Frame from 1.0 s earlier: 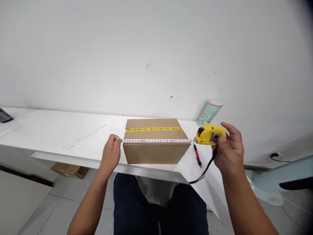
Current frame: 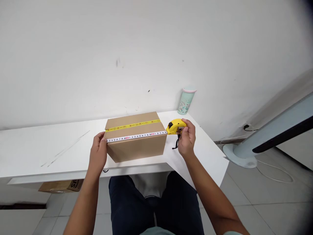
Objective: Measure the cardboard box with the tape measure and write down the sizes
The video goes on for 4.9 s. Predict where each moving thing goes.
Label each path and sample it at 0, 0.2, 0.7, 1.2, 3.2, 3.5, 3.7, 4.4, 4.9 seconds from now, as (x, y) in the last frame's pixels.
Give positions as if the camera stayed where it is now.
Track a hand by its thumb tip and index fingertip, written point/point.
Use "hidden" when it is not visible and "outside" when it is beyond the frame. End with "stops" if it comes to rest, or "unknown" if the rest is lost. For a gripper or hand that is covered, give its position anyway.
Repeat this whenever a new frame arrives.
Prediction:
brown cardboard box with yellow tape: (136, 136) (136, 136) (136, 136) (136, 136) (124, 146) (123, 144) (123, 148) (124, 139) (120, 142)
yellow tape measure: (176, 127) (176, 127) (177, 129) (175, 129) (160, 139) (154, 134) (156, 137) (173, 147) (161, 134)
left hand: (103, 138)/(104, 133) (104, 137)/(105, 133) (103, 140)/(104, 141) (104, 139)/(105, 141) (90, 134)/(94, 137) unknown
right hand: (185, 128)/(181, 120) (185, 128)/(181, 120) (186, 130)/(182, 122) (185, 129)/(181, 122) (171, 133)/(172, 125) (161, 128)/(159, 123) (162, 131)/(158, 127) (176, 140)/(174, 142) (167, 128)/(162, 133)

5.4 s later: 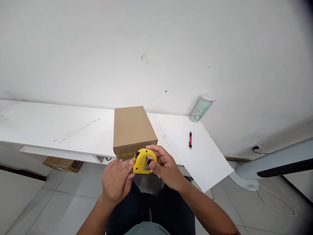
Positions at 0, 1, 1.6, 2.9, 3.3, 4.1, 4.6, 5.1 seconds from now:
yellow tape measure: (144, 161) (166, 132) (166, 131) (167, 133) (177, 150) (159, 124) (159, 121) (159, 121)
red and black pen: (190, 140) (190, 140) (190, 140) (190, 140) (190, 140) (190, 140) (190, 140) (180, 150)
white sheet of paper: (201, 157) (201, 157) (201, 157) (201, 157) (201, 157) (201, 157) (188, 152) (186, 167)
left hand: (130, 171)/(135, 162) (111, 148)/(114, 141) (117, 146)/(114, 141) (116, 147)/(114, 145) (118, 157)/(119, 154) (136, 150)/(126, 138) (193, 175)/(190, 156) (172, 173)/(175, 166)
right hand: (150, 161)/(146, 148) (168, 134)/(167, 125) (169, 134)/(167, 125) (170, 135)/(168, 126) (177, 151)/(176, 140) (160, 119)/(161, 119) (172, 119)/(173, 117) (172, 140)/(168, 141)

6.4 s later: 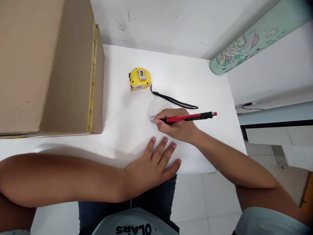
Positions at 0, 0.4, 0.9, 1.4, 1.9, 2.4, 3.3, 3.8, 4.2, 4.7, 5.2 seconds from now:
brown cardboard box with yellow tape: (51, 69) (51, 69) (51, 69) (51, 69) (51, 69) (51, 69) (51, 69) (51, 69) (51, 69) (43, 64) (54, 84)
yellow tape measure: (140, 79) (140, 79) (140, 79) (140, 79) (140, 79) (140, 79) (140, 79) (140, 79) (140, 79) (123, 79) (155, 81)
red and black pen: (186, 117) (184, 118) (186, 119) (188, 121) (193, 119) (192, 120) (189, 128) (297, 96) hidden hidden hidden
left hand: (165, 167)/(179, 159) (165, 169)/(179, 159) (166, 169)/(179, 159) (166, 170)/(179, 159) (166, 170)/(179, 159) (166, 170)/(179, 159) (166, 169)/(177, 160) outside unknown
right hand: (156, 121)/(155, 126) (156, 121)/(156, 127) (156, 121)/(157, 128) (158, 121)/(159, 128) (159, 121)/(159, 128) (160, 121)/(161, 129) (159, 113)/(157, 114) (199, 95)/(195, 92) (177, 98)/(181, 92) (117, 86)/(129, 69) unknown

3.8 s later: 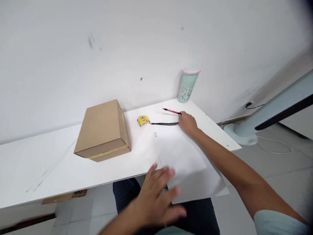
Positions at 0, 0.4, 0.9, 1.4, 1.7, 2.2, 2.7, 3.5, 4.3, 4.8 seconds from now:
brown cardboard box with yellow tape: (103, 131) (103, 131) (103, 130) (109, 136) (121, 138) (144, 137) (144, 135) stops
yellow tape measure: (143, 120) (143, 120) (138, 123) (149, 119) (159, 116) hidden (157, 193) (203, 130) (209, 130) (212, 136)
red and black pen: (172, 111) (174, 119) (194, 152) stops
left hand: (177, 202)/(174, 179) (117, 175)/(110, 169) (118, 148)/(109, 139) (109, 175)/(100, 163) (97, 183)/(95, 168) (126, 194)/(122, 169) (104, 193)/(106, 186) (111, 164)/(112, 155) (111, 159)/(114, 147) (109, 160)/(112, 152)
right hand: (180, 114)/(179, 113) (170, 120)/(171, 116) (137, 125)/(140, 117) unknown

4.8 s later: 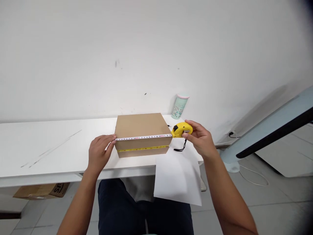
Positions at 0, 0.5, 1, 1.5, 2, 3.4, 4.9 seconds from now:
brown cardboard box with yellow tape: (143, 134) (143, 134) (129, 135) (120, 136) (138, 140) (144, 139) (144, 139)
yellow tape measure: (182, 130) (169, 149) (187, 140) (163, 147) (175, 135) (170, 140) (178, 134)
left hand: (113, 142)/(116, 138) (158, 159)/(159, 146) (143, 138)/(142, 134) (122, 136)/(125, 137) (122, 160)/(129, 151) (112, 152)/(115, 149) (136, 162)/(136, 149)
right hand: (182, 134)/(184, 122) (170, 156)/(169, 139) (187, 142)/(189, 131) (162, 146)/(161, 143) (173, 133)/(174, 135) (171, 144)/(170, 131) (181, 135)/(179, 125)

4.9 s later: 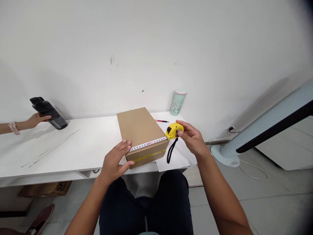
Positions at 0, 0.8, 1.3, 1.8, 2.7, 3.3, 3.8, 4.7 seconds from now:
brown cardboard box with yellow tape: (142, 136) (142, 136) (142, 136) (140, 137) (114, 138) stops
yellow tape measure: (175, 131) (178, 132) (172, 171) (167, 159) (165, 140) (164, 134) (141, 139) (148, 149)
left hand: (133, 159)/(133, 147) (133, 152)/(132, 151) (163, 184)/(161, 175) (135, 167)/(123, 145) (160, 142)/(153, 130) (133, 109)/(136, 111) (136, 112)/(137, 112) (136, 112)/(133, 114)
right hand: (178, 132)/(176, 122) (182, 133)/(180, 123) (179, 173)/(176, 157) (168, 150)/(162, 142) (167, 134)/(163, 134) (160, 139)/(167, 128) (135, 140)/(137, 130) (139, 150)/(144, 141)

